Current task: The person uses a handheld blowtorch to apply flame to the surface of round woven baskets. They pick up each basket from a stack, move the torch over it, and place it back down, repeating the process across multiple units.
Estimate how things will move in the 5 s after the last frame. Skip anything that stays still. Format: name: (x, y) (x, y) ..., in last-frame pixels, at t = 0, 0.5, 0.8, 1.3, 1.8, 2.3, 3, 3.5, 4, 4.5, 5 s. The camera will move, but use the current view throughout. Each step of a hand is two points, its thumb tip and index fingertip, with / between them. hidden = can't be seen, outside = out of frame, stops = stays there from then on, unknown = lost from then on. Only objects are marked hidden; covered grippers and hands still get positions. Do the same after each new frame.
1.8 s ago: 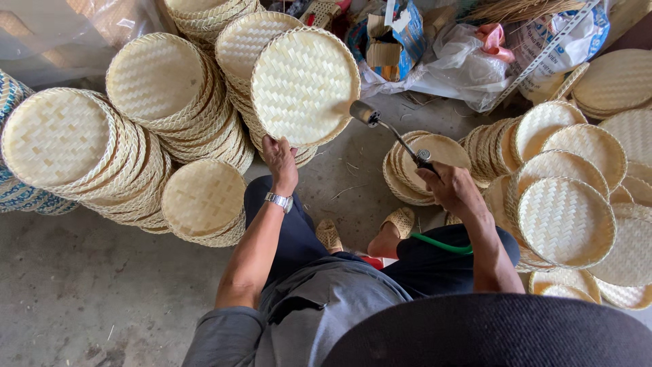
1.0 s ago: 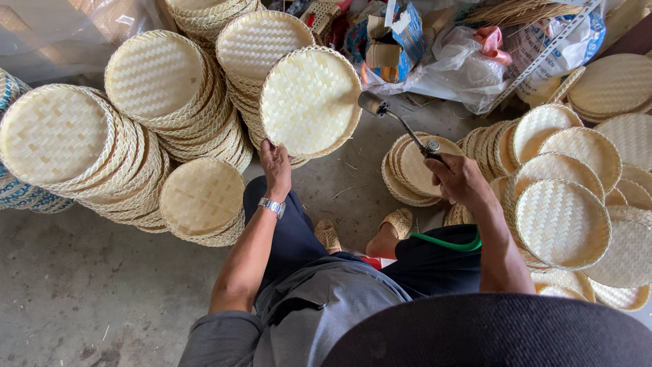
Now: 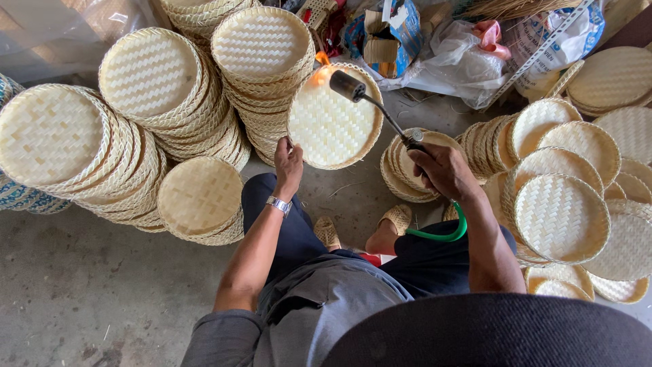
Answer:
handheld blowtorch with green hose: (393, 124) (396, 129) (409, 140) (438, 148) (419, 155) (407, 151) (411, 172) (381, 155) (371, 164) (399, 155) (405, 146)
round woven bamboo basket: (335, 117) (346, 125) (350, 156) (348, 191) (352, 142) (334, 126) (318, 108) (335, 113) (309, 84) (282, 73) (283, 79)
left hand: (299, 146)/(299, 145) (306, 144)/(302, 137) (319, 164)/(320, 146) (344, 196)/(338, 189) (330, 134)/(325, 150) (293, 123)/(288, 143) (262, 117)/(272, 113) (302, 129)/(307, 130) (272, 112)/(277, 103) (233, 112)/(239, 101) (231, 114)/(240, 102)
right hand: (416, 152)/(421, 172) (414, 166)/(416, 182) (422, 174)/(422, 191) (446, 186)/(441, 203) (432, 195)/(432, 210) (422, 184)/(424, 204) (430, 198)/(431, 218) (403, 182)/(408, 199) (398, 193)/(404, 209) (420, 185)/(423, 206) (424, 179)/(427, 201)

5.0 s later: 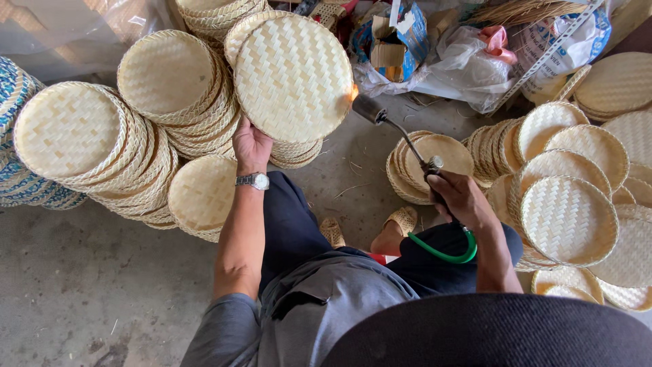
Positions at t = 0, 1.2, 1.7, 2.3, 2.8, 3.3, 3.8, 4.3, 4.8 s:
handheld blowtorch with green hose: (412, 146) (431, 133) (404, 152) (426, 151) (425, 144) (432, 145) (484, 124) (468, 118) (440, 131)
round woven bamboo basket: (293, 79) (322, 123) (340, 107) (263, 114) (206, 183) (202, 194) (192, 200) stops
left hand: (242, 112)/(251, 101) (280, 112)/(283, 107) (313, 105)/(318, 93) (225, 112)/(229, 104) (226, 217)/(231, 208) (227, 223)/(219, 209) (367, 186)/(367, 173) (418, 188)/(416, 190) (419, 191)/(414, 192)
right hand: (430, 179)/(432, 200) (452, 165)/(453, 188) (434, 180)/(441, 198) (444, 183)/(445, 201) (442, 177)/(442, 194) (445, 176)/(442, 187) (481, 155)/(475, 166) (458, 154)/(459, 161) (442, 161)/(445, 170)

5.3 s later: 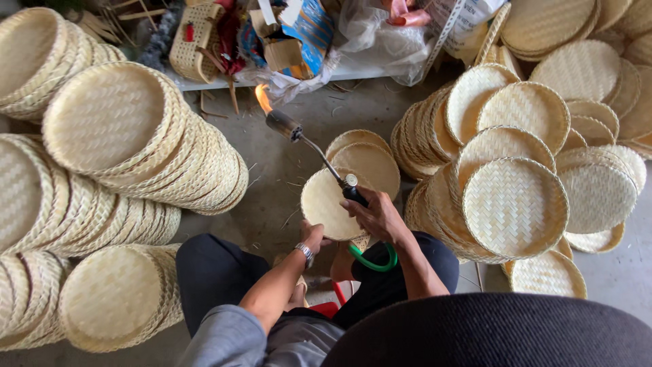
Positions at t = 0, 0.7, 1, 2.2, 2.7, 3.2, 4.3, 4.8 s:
handheld blowtorch with green hose: (328, 164) (316, 225) (302, 232) (298, 204) (306, 196) (309, 199) (308, 203) (278, 223)
round woven bamboo basket: (335, 203) (175, 151) (150, 152) (163, 163) (186, 175) (206, 185) (235, 196) (242, 203)
left hand: (323, 225)/(315, 220) (191, 218)/(170, 212) (176, 221)/(154, 216) (165, 233)/(136, 225) (168, 239)/(150, 229) (171, 238)/(153, 223) (193, 231)/(177, 212) (205, 231)/(191, 211)
right hand: (344, 203)/(347, 201) (345, 254)/(354, 265) (329, 262)/(342, 273) (326, 240)/(344, 254) (334, 229)/(352, 246) (337, 230)/(350, 246) (331, 235)/(345, 252) (315, 255)/(329, 268)

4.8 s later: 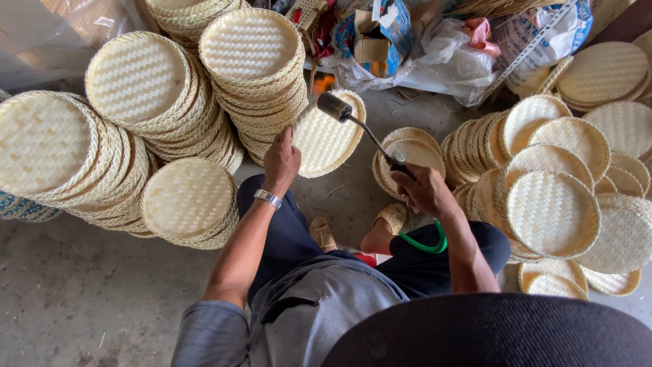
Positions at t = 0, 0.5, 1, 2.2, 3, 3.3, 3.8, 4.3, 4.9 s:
handheld blowtorch with green hose: (375, 140) (393, 142) (382, 155) (430, 127) (437, 128) (382, 165) (375, 162) (396, 145) (375, 150)
round woven bamboo basket: (327, 135) (328, 138) (329, 131) (381, 181) (345, 123) (306, 68) (289, 59) (293, 67) (302, 78)
left hand: (292, 147)/(289, 126) (292, 150)/(290, 130) (296, 153)/(292, 141) (330, 180)/(311, 154) (312, 154)/(309, 150) (292, 120)/(286, 122) (282, 118)/(275, 119) (282, 127)/(277, 130) (286, 131)/(282, 132)
right hand: (398, 172)/(403, 188) (402, 175)/(406, 189) (398, 186)/(399, 195) (420, 177)/(430, 178) (441, 169)/(439, 178) (405, 198)/(410, 200) (397, 194)/(404, 196) (408, 180)/(410, 182) (398, 176)/(403, 181)

